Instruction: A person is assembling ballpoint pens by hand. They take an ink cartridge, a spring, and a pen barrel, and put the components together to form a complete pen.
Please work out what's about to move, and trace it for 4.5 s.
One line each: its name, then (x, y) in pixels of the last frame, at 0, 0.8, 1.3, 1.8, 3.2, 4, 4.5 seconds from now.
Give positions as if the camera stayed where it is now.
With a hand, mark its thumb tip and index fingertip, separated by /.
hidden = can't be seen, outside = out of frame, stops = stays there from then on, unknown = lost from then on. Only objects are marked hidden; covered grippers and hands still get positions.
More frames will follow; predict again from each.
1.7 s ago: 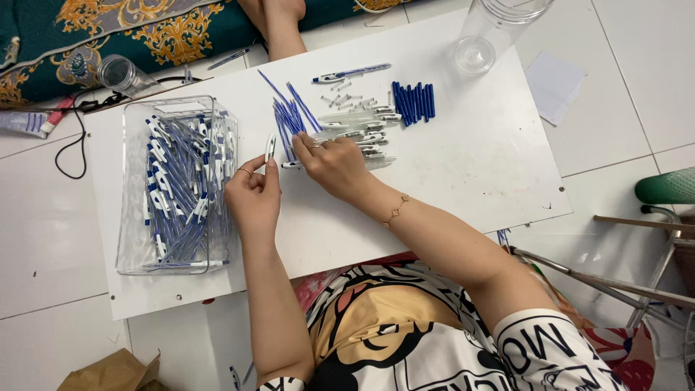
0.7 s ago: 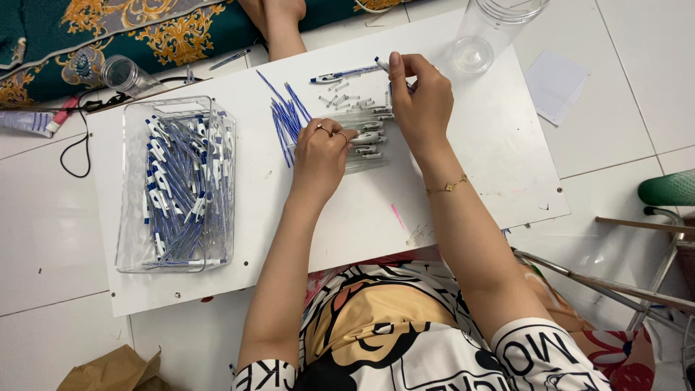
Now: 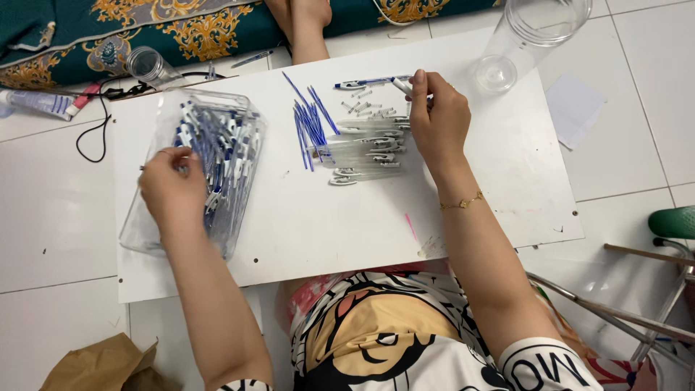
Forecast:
blue and white ballpoint pen: (407, 89) (386, 118) (399, 106) (418, 114) (412, 100) (399, 118) (393, 121)
clear pen with white clip: hidden (215, 202) (370, 116) (321, 107) (359, 150) (341, 134) (338, 133)
left hand: (190, 157)/(191, 154) (205, 193)/(205, 189) (366, 127)/(380, 141) (329, 122)/(338, 109) (365, 146)/(373, 145) (343, 130)/(351, 127) (344, 129)/(348, 121)
right hand: (421, 74)/(408, 86) (364, 117)/(357, 114) (360, 118)/(365, 130) (371, 103)/(365, 112) (380, 96)/(388, 137) (373, 108)/(370, 110) (367, 108)/(365, 116)

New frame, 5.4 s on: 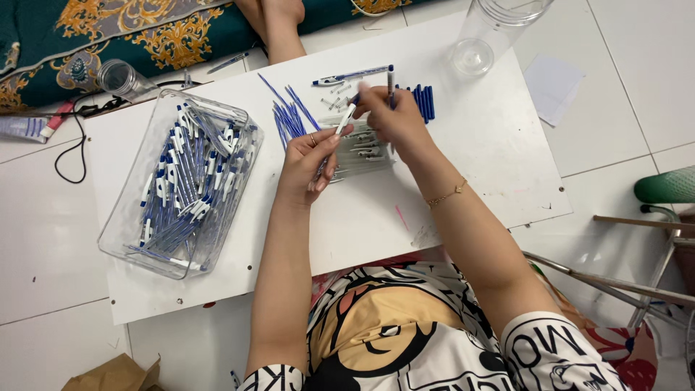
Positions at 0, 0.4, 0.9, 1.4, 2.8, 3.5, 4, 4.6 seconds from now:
blue and white ballpoint pen: (391, 100) (406, 91) (384, 106) (373, 116) (380, 102) (446, 66) (419, 91) (400, 94)
clear pen with white clip: (336, 139) (341, 141) (317, 134) (320, 134) (326, 138) (340, 149) (339, 150) (346, 156)
blue pen plunger: (355, 100) (363, 101) (315, 93) (320, 94) (333, 94) (430, 58) hidden hidden
blue ink cartridge: hidden hidden hidden hidden hidden (353, 111) (351, 111) (368, 112)
left hand: (338, 139)/(346, 135) (344, 141)/(355, 133) (309, 123)/(326, 129) (319, 128)/(328, 129) (321, 126)/(333, 136) (338, 131)/(349, 149) (338, 131)/(348, 149) (347, 137)/(356, 154)
right hand: (359, 84)/(355, 113) (364, 83)/(363, 99) (367, 85)/(351, 107) (344, 107)/(342, 111) (354, 93)/(341, 109) (424, 66)/(428, 78) (413, 92)/(429, 108) (378, 80)/(371, 96)

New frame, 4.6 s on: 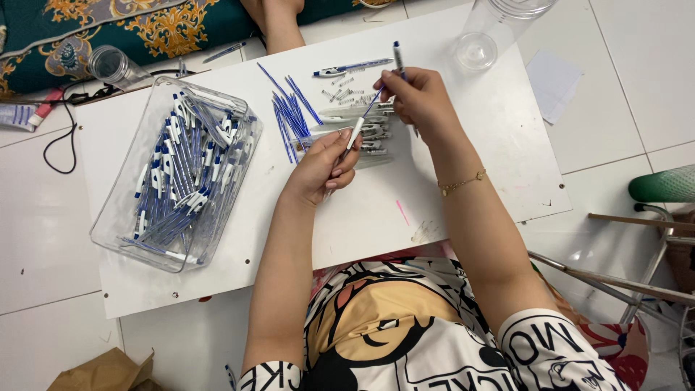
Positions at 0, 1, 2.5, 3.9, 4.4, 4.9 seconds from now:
blue and white ballpoint pen: (405, 87) (412, 84) (443, 52) (332, 128) (334, 146) (379, 104)
clear pen with white clip: (349, 149) (324, 129) (319, 102) (276, 183) (312, 168) (346, 170)
blue ink cartridge: (371, 104) (373, 105) (413, 92) hidden hidden hidden
left hand: (349, 130)/(358, 147) (345, 120)/(341, 128) (326, 103)/(318, 91) (275, 187)/(283, 183) (318, 171)/(314, 164) (184, 185)/(175, 179)
right hand: (382, 72)/(375, 89) (391, 66)/(383, 83) (432, 43)/(426, 69) (325, 130)/(315, 117) (325, 156)/(324, 151) (370, 118)/(370, 112)

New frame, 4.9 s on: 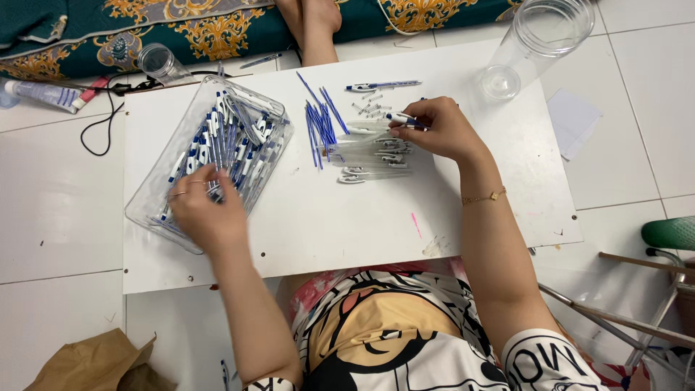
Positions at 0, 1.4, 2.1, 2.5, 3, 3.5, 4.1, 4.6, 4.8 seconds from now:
blue and white ballpoint pen: (410, 122) (406, 126) (441, 105) (396, 129) (388, 137) (412, 105) (445, 112) (424, 116) (428, 114)
clear pen with white clip: hidden (210, 192) (307, 113) (341, 127) (339, 125) (373, 146) (375, 144) (357, 135) (358, 135)
blue pen plunger: hidden hidden hidden hidden hidden (386, 121) (391, 115) (363, 104) (365, 103)
left hand: (221, 175)/(215, 169) (213, 192)/(210, 189) (292, 99)/(310, 96) (332, 114)/(347, 120) (334, 117)/(347, 119) (370, 135)/(381, 143) (374, 138)/(383, 146) (354, 126)/(363, 133) (356, 126)/(363, 135)
right hand: (401, 134)/(401, 128) (401, 134)/(398, 127) (445, 77)/(399, 110) (372, 124)/(374, 124) (362, 133)/(367, 131) (392, 110)/(399, 139) (434, 76)/(415, 122) (433, 94)/(382, 115) (435, 90)/(396, 110)

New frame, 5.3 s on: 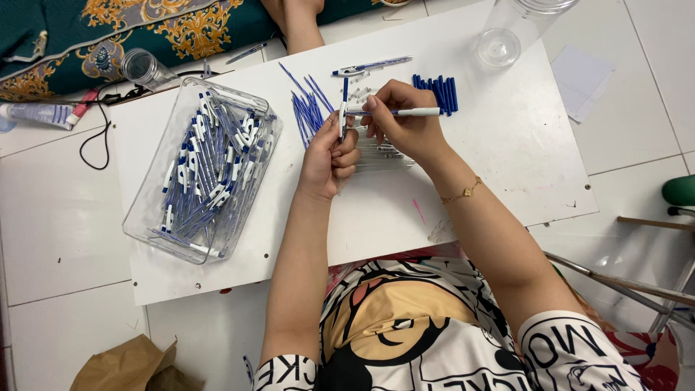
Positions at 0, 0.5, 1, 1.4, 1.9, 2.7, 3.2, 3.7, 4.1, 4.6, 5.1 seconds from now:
blue and white ballpoint pen: (393, 112) (373, 136) (401, 81) (444, 72) (431, 75) (386, 117) (402, 104) (421, 90) (442, 66) (437, 64) (426, 64)
clear pen with white clip: (342, 124) (332, 115) (357, 132) (353, 133) (358, 134) (347, 121) (343, 115) (348, 111) (343, 106) (327, 104) (298, 92)
blue pen plunger: (345, 89) (331, 83) (372, 89) hidden hidden hidden hidden hidden hidden hidden hidden
blue ink cartridge: hidden hidden hidden hidden hidden hidden hidden (382, 98) (395, 84) (398, 77) (386, 73)
left hand: (340, 119)/(348, 122) (325, 111)/(341, 115) (353, 121)/(368, 128) (351, 118)/(362, 128) (355, 123)/(364, 130) (333, 122)/(359, 114) (311, 118)/(338, 105) (340, 119)/(341, 107) (331, 116)/(331, 107) (319, 113)/(317, 105) (294, 110)/(289, 102)
right hand: (366, 99)/(368, 114) (349, 114)/(353, 123) (368, 88)/(369, 97) (447, 78)/(462, 92) (422, 76)/(431, 83) (365, 108)/(361, 122) (379, 103)/(378, 113) (399, 82)/(396, 94) (427, 70)/(421, 83) (428, 64)/(427, 81) (412, 65)/(412, 82)

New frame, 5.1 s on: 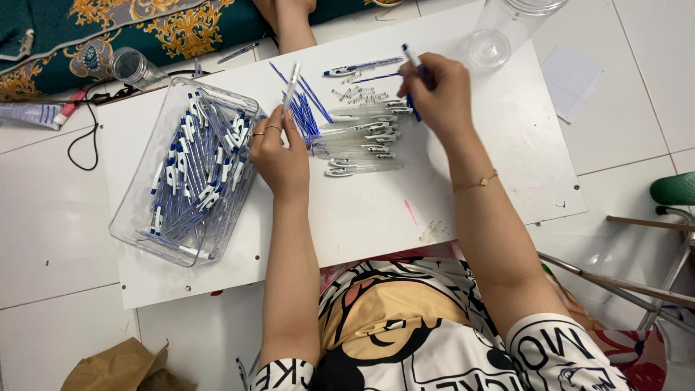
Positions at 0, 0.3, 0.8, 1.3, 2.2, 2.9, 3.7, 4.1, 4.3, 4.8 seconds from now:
blue and white ballpoint pen: (418, 67) (319, 152) (367, 111) (418, 75) (411, 77) (409, 79) (408, 76) (407, 76) (406, 76) (423, 73)
clear pen with white clip: (289, 96) (255, 97) (268, 102) (342, 126) (342, 128) (344, 129) (344, 129) (344, 129) (344, 129) hidden
blue ink cartridge: (378, 77) (346, 107) (296, 152) hidden hidden hidden hidden hidden hidden hidden
blue and white ballpoint pen: hidden hidden hidden hidden hidden hidden hidden hidden (189, 186) (160, 174)
left hand: (286, 114)/(280, 105) (260, 112)/(256, 109) (269, 111)/(264, 108) (351, 129)/(357, 125) (311, 138)/(314, 128) (297, 126)/(295, 134) (202, 183)/(201, 189) (169, 188)/(175, 175) (194, 190)/(183, 186) (171, 171)/(161, 170)
right hand: (404, 68)/(404, 85) (324, 132)/(316, 130) (363, 103)/(360, 93) (414, 59)/(403, 77) (407, 62)/(402, 85) (406, 65)/(397, 82) (402, 61)/(403, 90) (402, 63)/(411, 93) (401, 62)/(413, 95) (419, 54)/(402, 75)

